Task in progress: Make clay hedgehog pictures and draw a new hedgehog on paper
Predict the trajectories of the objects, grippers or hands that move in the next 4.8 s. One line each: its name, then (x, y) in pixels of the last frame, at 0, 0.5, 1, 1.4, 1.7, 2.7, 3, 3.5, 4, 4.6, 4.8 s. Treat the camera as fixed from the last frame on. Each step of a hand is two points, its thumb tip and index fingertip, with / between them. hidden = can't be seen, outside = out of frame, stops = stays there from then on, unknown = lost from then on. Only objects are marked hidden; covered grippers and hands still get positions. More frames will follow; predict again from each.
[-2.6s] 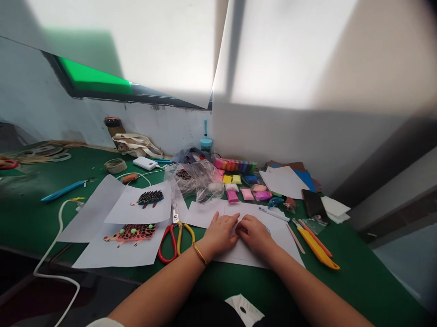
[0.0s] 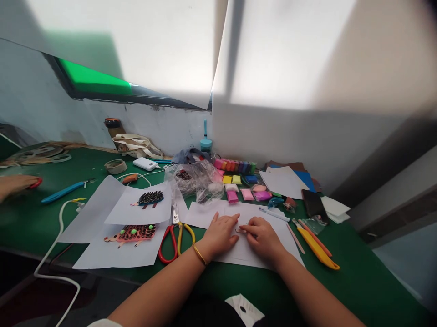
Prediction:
left hand: (237, 237)/(240, 216) (237, 237)/(241, 216) (237, 237)/(241, 216) (237, 236)/(245, 230) (238, 235)/(245, 229) (239, 234)/(244, 235) (235, 232)/(243, 228) (227, 218)/(228, 216) (225, 219)/(230, 214) (227, 219)/(229, 222) (228, 219)/(229, 224)
right hand: (248, 232)/(239, 229) (249, 235)/(239, 233) (250, 233)/(239, 228) (257, 227)/(247, 222) (256, 229)/(245, 223) (254, 232)/(243, 230) (253, 234)/(241, 226) (278, 211)/(274, 203) (285, 208)/(282, 202) (263, 199)/(262, 201) (258, 206)/(256, 206)

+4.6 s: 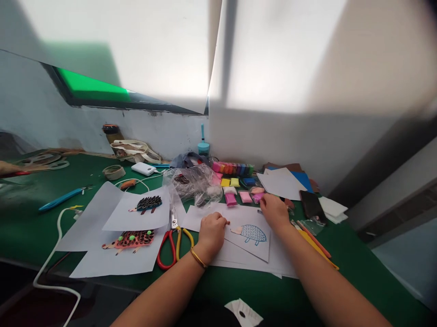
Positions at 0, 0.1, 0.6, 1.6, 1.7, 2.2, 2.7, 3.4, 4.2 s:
left hand: (226, 223)/(228, 226) (227, 222)/(227, 227) (229, 232)/(232, 235) (230, 232)/(233, 232) (230, 232)/(234, 232) (236, 234)/(240, 232) (235, 234)/(243, 228) (237, 237)/(244, 232) (237, 229)/(237, 223)
right hand: (261, 201)/(260, 203) (256, 209)/(254, 209) (258, 215)/(256, 213) (245, 227)/(240, 226) (249, 224)/(244, 222) (246, 228)/(241, 226) (247, 226)/(243, 226) (254, 220)/(251, 220) (246, 227)/(244, 227)

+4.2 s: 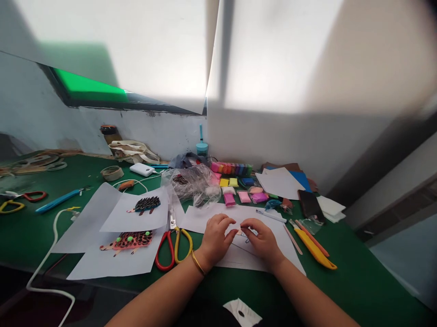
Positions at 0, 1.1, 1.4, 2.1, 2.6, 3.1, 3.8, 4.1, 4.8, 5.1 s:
small dark brown clay ball: hidden (238, 232) (240, 232) (239, 233) (233, 227) (227, 221) hidden hidden (227, 224) (227, 224)
left hand: (236, 229)/(236, 224) (239, 234)/(240, 231) (239, 234)/(239, 234) (238, 238)/(238, 237) (234, 238)/(236, 238) (227, 224)/(230, 223) (229, 232)/(234, 232) (225, 229)/(229, 229) (226, 230)/(226, 233) (227, 230)/(226, 233)
right hand: (244, 227)/(242, 227) (240, 231)/(240, 236) (241, 230)/(242, 237) (240, 232)/(240, 238) (243, 229)/(243, 234) (251, 219)/(249, 221) (267, 211)/(261, 220) (264, 212)/(261, 219) (247, 225)/(243, 224) (244, 227)/(243, 229)

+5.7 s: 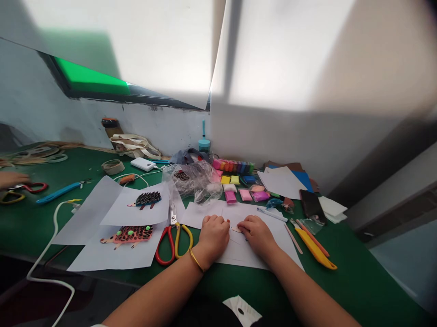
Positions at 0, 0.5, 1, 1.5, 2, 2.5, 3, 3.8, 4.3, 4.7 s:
right hand: (242, 226)/(237, 227) (247, 230)/(237, 228) (249, 230)/(238, 227) (249, 231)/(238, 229) (264, 226)/(256, 219) (258, 226)/(249, 223) (251, 230)/(241, 225) stops

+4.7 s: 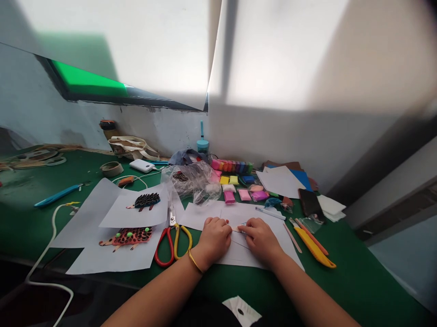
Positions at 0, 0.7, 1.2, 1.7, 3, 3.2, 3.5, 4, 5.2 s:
left hand: (230, 233)/(231, 235) (226, 222)/(229, 220) (225, 222)/(228, 221) (223, 220)/(226, 220) (222, 227)/(226, 225) (225, 226)/(225, 228) (223, 225)/(226, 225) (218, 217)/(220, 208) (239, 226)/(240, 226)
right hand: (250, 233)/(238, 227) (263, 228)/(253, 215) (261, 233)/(253, 215) (273, 224)/(268, 210) (266, 221)/(261, 210) (257, 219)/(252, 209) (247, 213)/(242, 209) (255, 216)/(250, 213) (240, 221)/(238, 231)

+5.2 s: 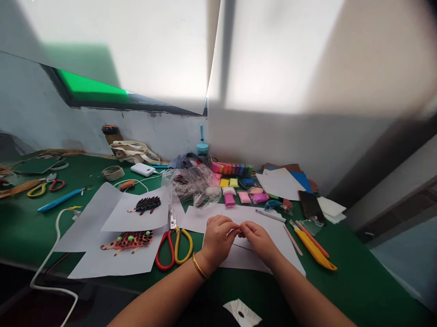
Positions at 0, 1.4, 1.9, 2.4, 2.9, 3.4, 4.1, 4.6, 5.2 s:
left hand: (239, 229)/(240, 229) (241, 255)/(244, 259) (234, 220)/(237, 219) (237, 227)/(231, 228) (230, 222)/(230, 224) (230, 222)/(228, 228) (228, 229)/(235, 227) stops
right hand: (240, 224)/(238, 234) (243, 255)/(244, 261) (258, 219)/(254, 216) (263, 218)/(261, 217) (265, 218)/(259, 213) (269, 221)/(260, 213) (264, 225)/(255, 219) stops

